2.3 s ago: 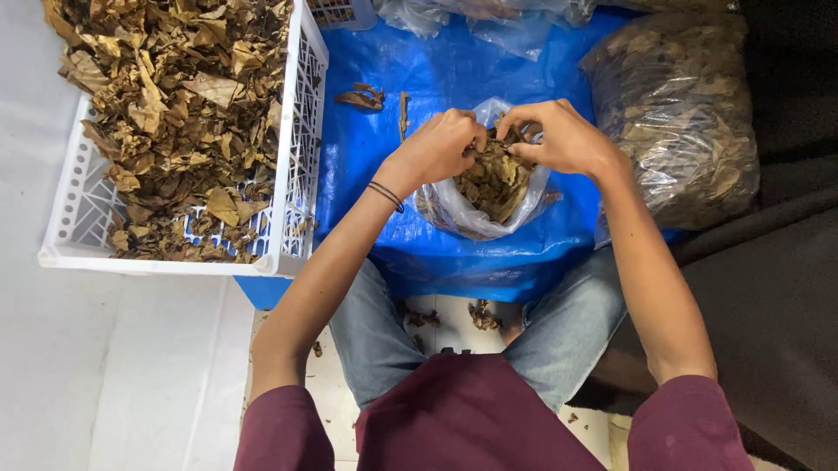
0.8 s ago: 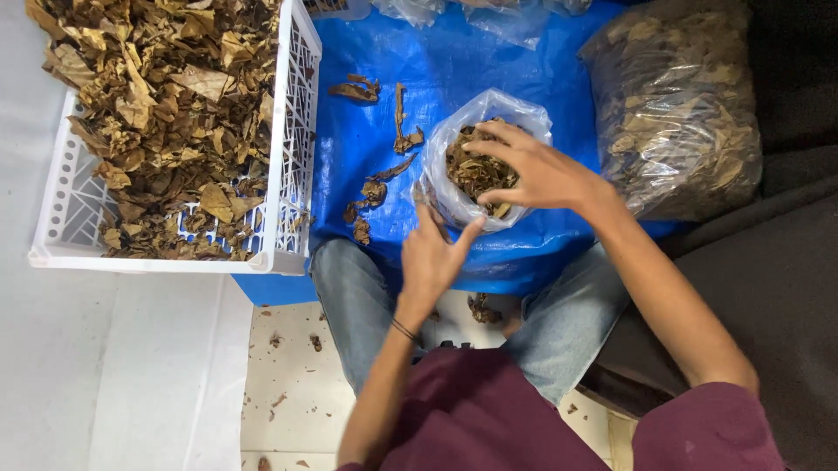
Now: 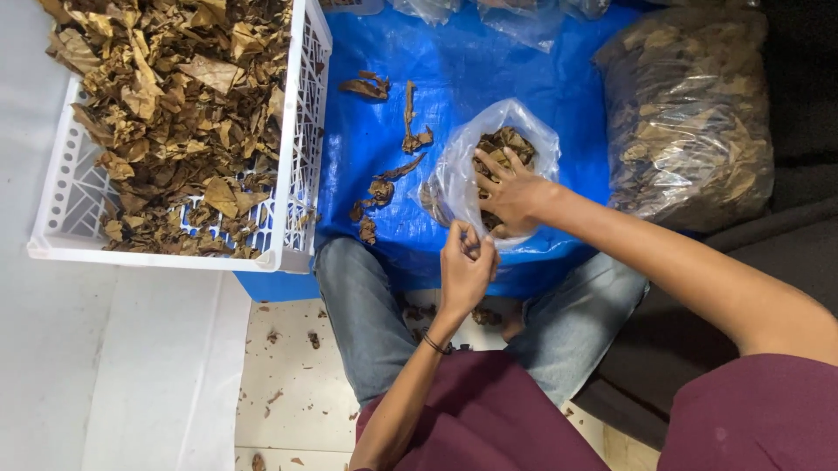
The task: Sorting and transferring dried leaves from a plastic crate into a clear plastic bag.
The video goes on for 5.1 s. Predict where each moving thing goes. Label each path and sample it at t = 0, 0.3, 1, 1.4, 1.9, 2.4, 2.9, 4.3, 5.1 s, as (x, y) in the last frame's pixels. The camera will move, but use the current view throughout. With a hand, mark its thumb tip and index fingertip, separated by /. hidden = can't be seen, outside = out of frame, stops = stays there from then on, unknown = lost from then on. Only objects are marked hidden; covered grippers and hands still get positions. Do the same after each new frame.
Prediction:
small open clear plastic bag: (495, 173) (490, 173) (500, 163) (496, 157) (492, 161) (492, 155) (492, 159) (484, 160) (484, 160)
left hand: (486, 239)/(478, 243) (485, 238)/(479, 240) (483, 209)/(440, 201) (467, 190)/(460, 175) (461, 195)/(456, 181) (468, 163)/(432, 139) (452, 169)/(452, 152) (203, 173)/(186, 162) (238, 209)/(219, 172)
right hand: (495, 232)/(474, 201) (490, 229)/(479, 198) (488, 179)/(483, 150) (484, 197)/(473, 157) (485, 206)/(468, 168) (478, 172)/(474, 132) (465, 181)/(475, 138) (257, 146)/(250, 138) (241, 146)/(225, 135)

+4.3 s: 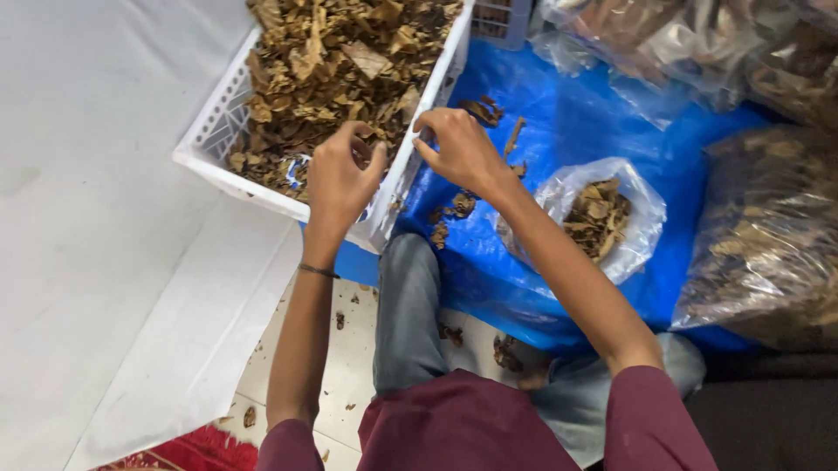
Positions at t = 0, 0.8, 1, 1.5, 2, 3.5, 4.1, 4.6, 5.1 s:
clump of dried brown leaves: hidden hidden hidden hidden (359, 121) (367, 102) (593, 130) (642, 203) (637, 218)
left hand: (381, 150)/(370, 136) (351, 186)/(348, 149) (359, 190)/(353, 171) (356, 169)/(347, 144) (360, 148)/(352, 107) (356, 123)/(354, 116) (580, 150)/(572, 130) (616, 209)/(639, 174) (610, 218)/(630, 190)
right hand: (421, 143)/(419, 134) (374, 134)/(364, 121) (374, 141)/(362, 141) (375, 134)/(363, 125) (381, 122)/(376, 115) (386, 103)/(374, 89) (604, 141)/(610, 127) (660, 207)/(663, 191) (646, 216)/(649, 196)

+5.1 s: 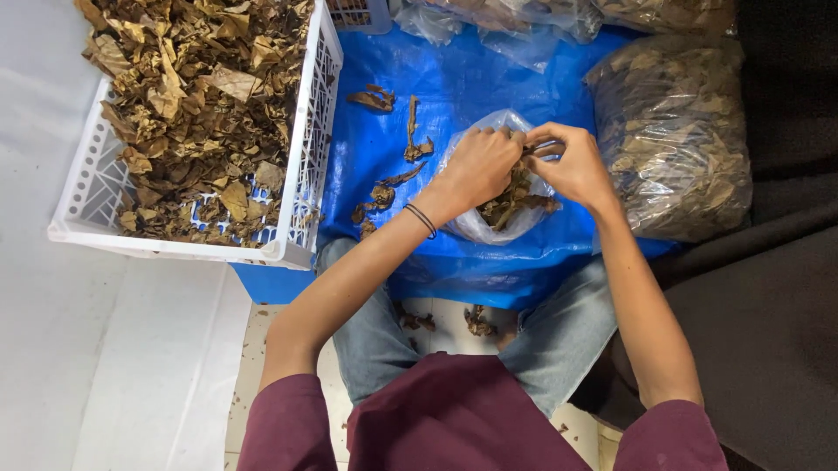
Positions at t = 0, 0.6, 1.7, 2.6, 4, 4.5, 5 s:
left hand: (503, 171)/(510, 139) (512, 188)/(514, 161) (523, 196)/(532, 162) (472, 162)/(490, 117) (221, 248)/(210, 205) (219, 250)/(220, 230) (211, 259)/(212, 238)
right hand: (527, 160)/(522, 141) (550, 162)/(560, 169) (555, 166)/(549, 173) (524, 143)/(531, 141) (275, 205)/(252, 206) (271, 244)/(242, 226) (276, 235)/(255, 234)

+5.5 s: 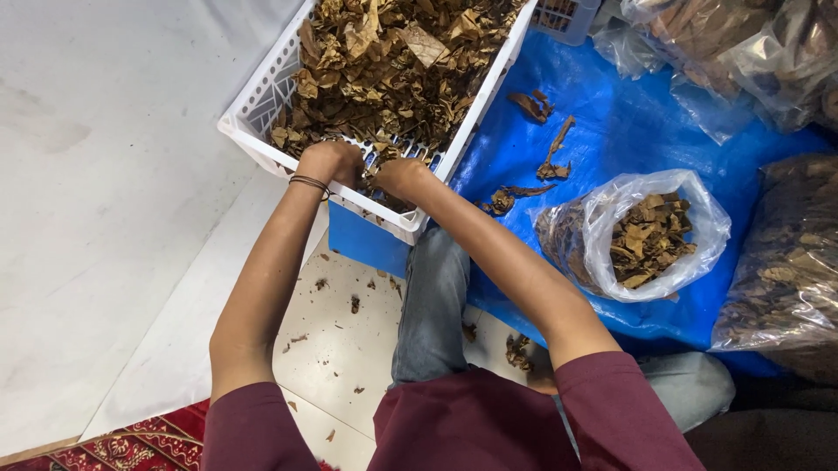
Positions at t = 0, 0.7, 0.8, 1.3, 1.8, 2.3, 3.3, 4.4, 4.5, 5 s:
bunch of dried leaves with a broad olive leaf: hidden (377, 177) (378, 173) (402, 146) (480, 110) (676, 170) (741, 251) (731, 264) (723, 262) (690, 254)
left hand: (347, 193)/(354, 179) (347, 191)/(363, 181) (349, 188)/(367, 174) (370, 166)/(382, 153) (443, 137)/(456, 119) (622, 176)/(646, 155) (703, 255)/(739, 230) (701, 258)/(725, 240) (672, 258)/(694, 246) (648, 268)/(635, 271)
right hand: (400, 192)/(392, 192) (399, 167)/(398, 183) (409, 165)/(401, 175) (437, 149)/(431, 146) (518, 114)/(514, 100) (716, 189)/(731, 165) (776, 273)/(770, 245) (757, 293)/(755, 279) (764, 285)/(764, 271) (704, 283)/(698, 262)

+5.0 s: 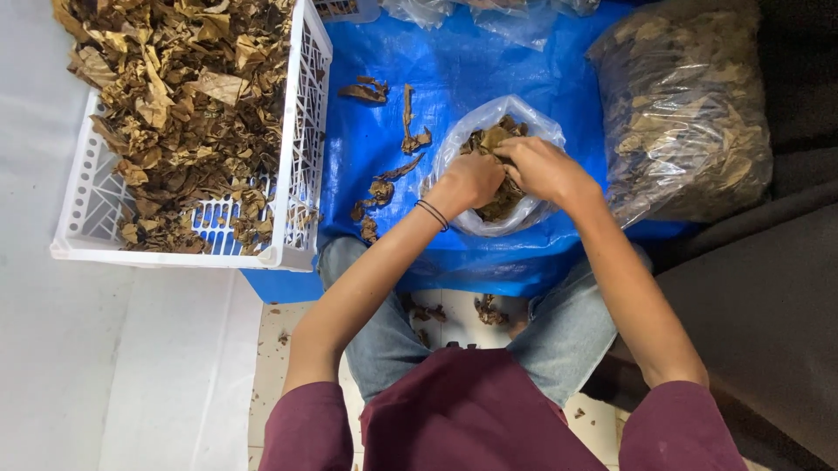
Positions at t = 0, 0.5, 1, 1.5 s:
left hand: (485, 178)/(478, 186) (494, 186)/(488, 171) (486, 187)/(484, 176) (490, 183)/(482, 182)
right hand: (506, 169)/(498, 154) (511, 170)/(505, 158) (520, 183)/(516, 179) (537, 180)/(524, 178)

